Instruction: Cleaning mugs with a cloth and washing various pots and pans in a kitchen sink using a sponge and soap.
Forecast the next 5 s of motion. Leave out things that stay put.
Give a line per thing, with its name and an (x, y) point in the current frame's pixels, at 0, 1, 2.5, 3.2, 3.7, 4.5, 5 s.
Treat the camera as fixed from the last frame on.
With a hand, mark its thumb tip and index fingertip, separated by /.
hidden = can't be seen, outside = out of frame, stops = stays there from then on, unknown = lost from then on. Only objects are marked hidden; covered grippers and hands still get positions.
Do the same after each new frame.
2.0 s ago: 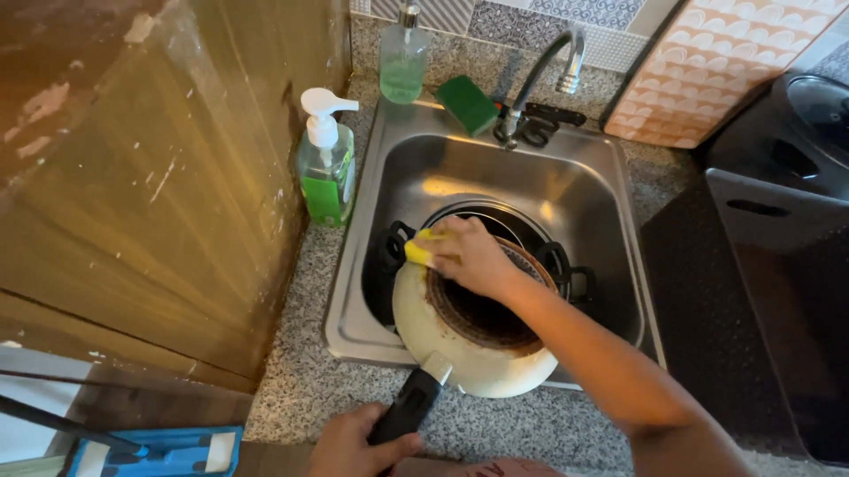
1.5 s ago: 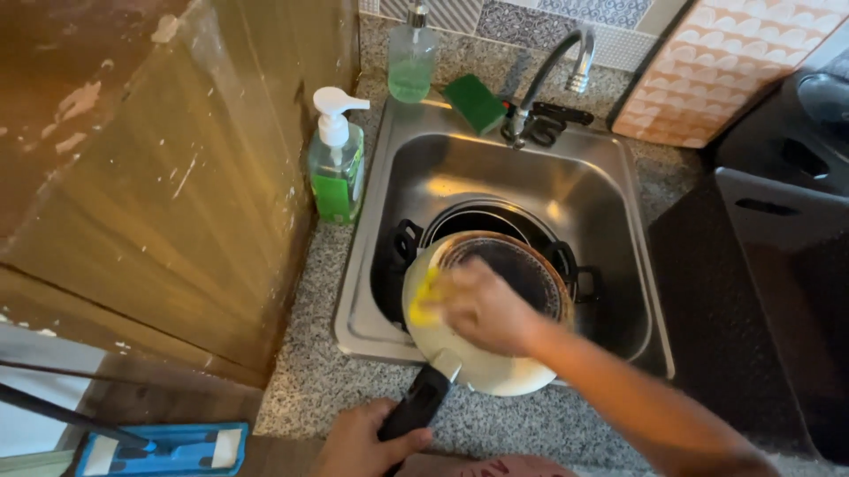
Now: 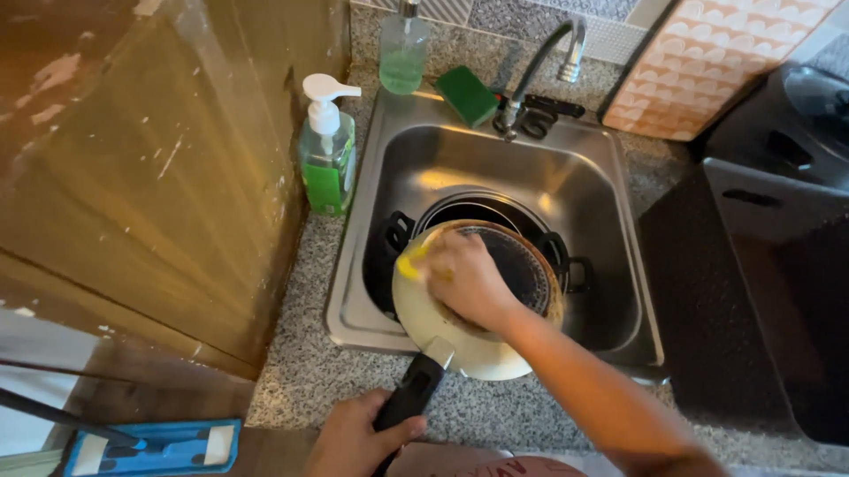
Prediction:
cream frying pan with black handle: (476, 299) (467, 294) (461, 285) (464, 291) (462, 285) stops
yellow sponge with dark scouring side: (418, 262) (540, 292) (466, 293) (420, 227) (412, 258) (413, 235) (414, 228)
left hand: (422, 422)/(390, 428) (416, 424)/(387, 425) (435, 350)/(399, 319) (427, 343)/(404, 337) (426, 340)/(402, 334) (423, 338)/(400, 330) (422, 336)/(398, 328)
right hand: (433, 275)/(416, 268) (563, 286)/(525, 274) (462, 319)/(447, 296) (418, 234)/(415, 228) (416, 267)/(405, 266) (422, 235)/(411, 247) (420, 233)/(413, 230)

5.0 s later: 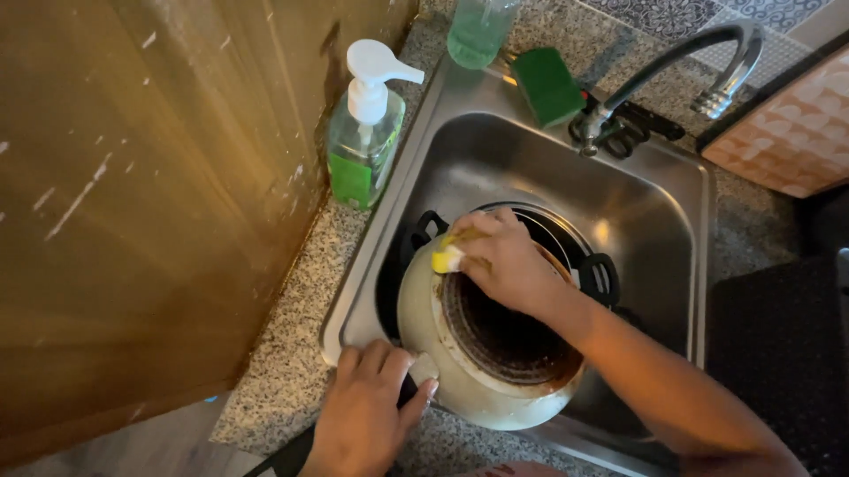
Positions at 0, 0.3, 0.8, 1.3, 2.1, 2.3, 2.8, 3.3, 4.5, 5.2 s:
yellow sponge with dark scouring side: (452, 253) (451, 252) (444, 283) (458, 266) (466, 242) (448, 283) (480, 246) (461, 275) (523, 236) (513, 244)
right hand: (458, 262)/(450, 255) (461, 260)/(450, 245) (456, 292)/(444, 296) (471, 273)/(464, 282) (462, 259)/(454, 246) (451, 293)/(441, 285) (480, 252)/(484, 249) (461, 281)/(457, 276) (527, 239)/(528, 240) (523, 251)/(521, 246)

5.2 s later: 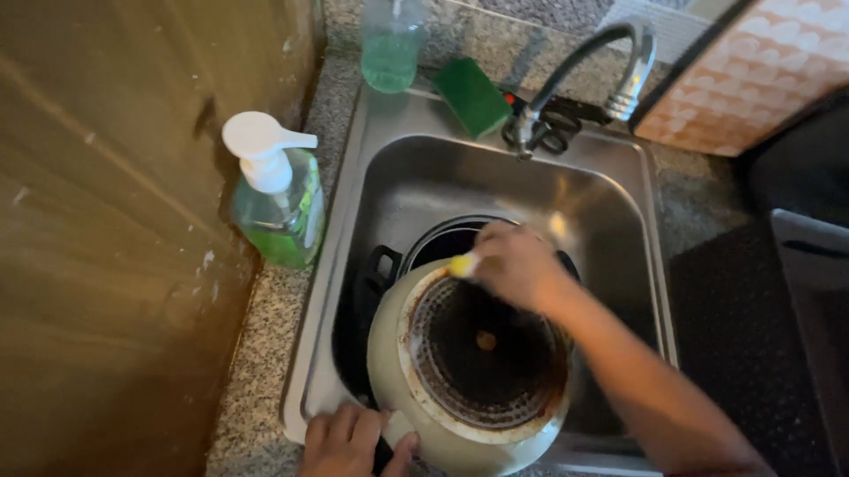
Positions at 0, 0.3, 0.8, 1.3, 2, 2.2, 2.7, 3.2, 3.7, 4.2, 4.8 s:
yellow sponge with dark scouring side: (467, 265) (430, 273) (442, 271) (421, 273) (572, 287) (585, 291) (523, 285) (462, 355) (446, 320) (463, 284) (440, 335)
right hand: (478, 270)/(475, 266) (441, 276)/(435, 274) (454, 273)/(443, 266) (434, 272)/(427, 272) (592, 250)/(574, 256) (609, 254)/(586, 260) (519, 287)/(525, 278) (472, 381)/(466, 361) (450, 353)/(435, 329) (479, 300)/(470, 297) (462, 348)/(441, 338)

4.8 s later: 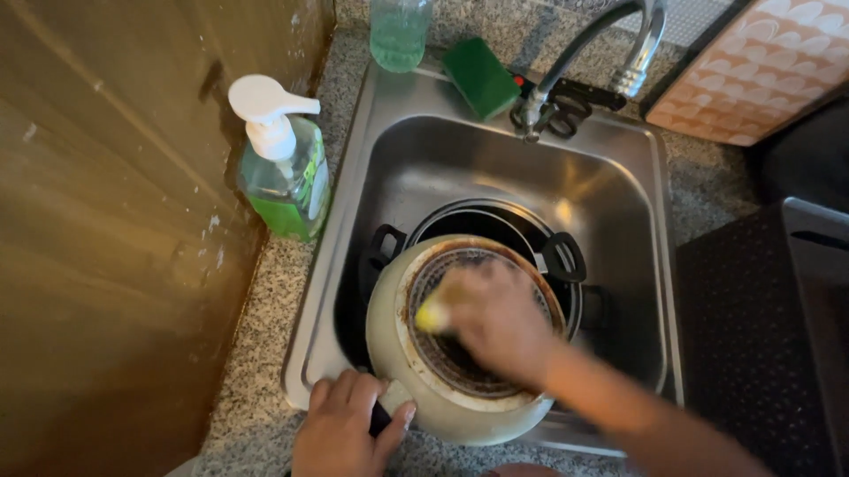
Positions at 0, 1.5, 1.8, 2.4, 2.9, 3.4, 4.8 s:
yellow sponge with dark scouring side: (436, 309) (452, 262) (453, 250) (440, 279) (441, 322) (458, 290) (447, 297)
right hand: (459, 322)/(438, 312) (465, 266)/(456, 263) (464, 268)/(451, 262) (442, 287)/(438, 301) (448, 341)/(438, 346) (477, 302)/(466, 305) (457, 306)/(470, 312)

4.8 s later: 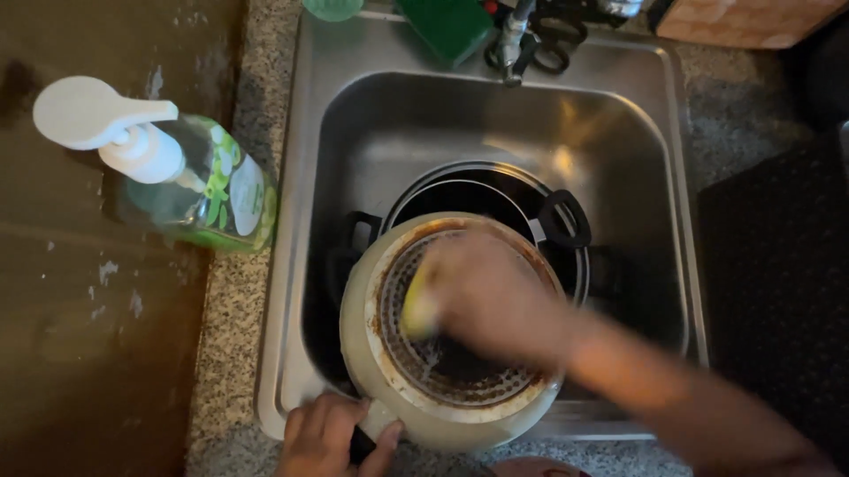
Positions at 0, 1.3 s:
yellow sponge with dark scouring side: (422, 297) (419, 273)
right hand: (434, 306)/(451, 311) (444, 274)/(443, 273)

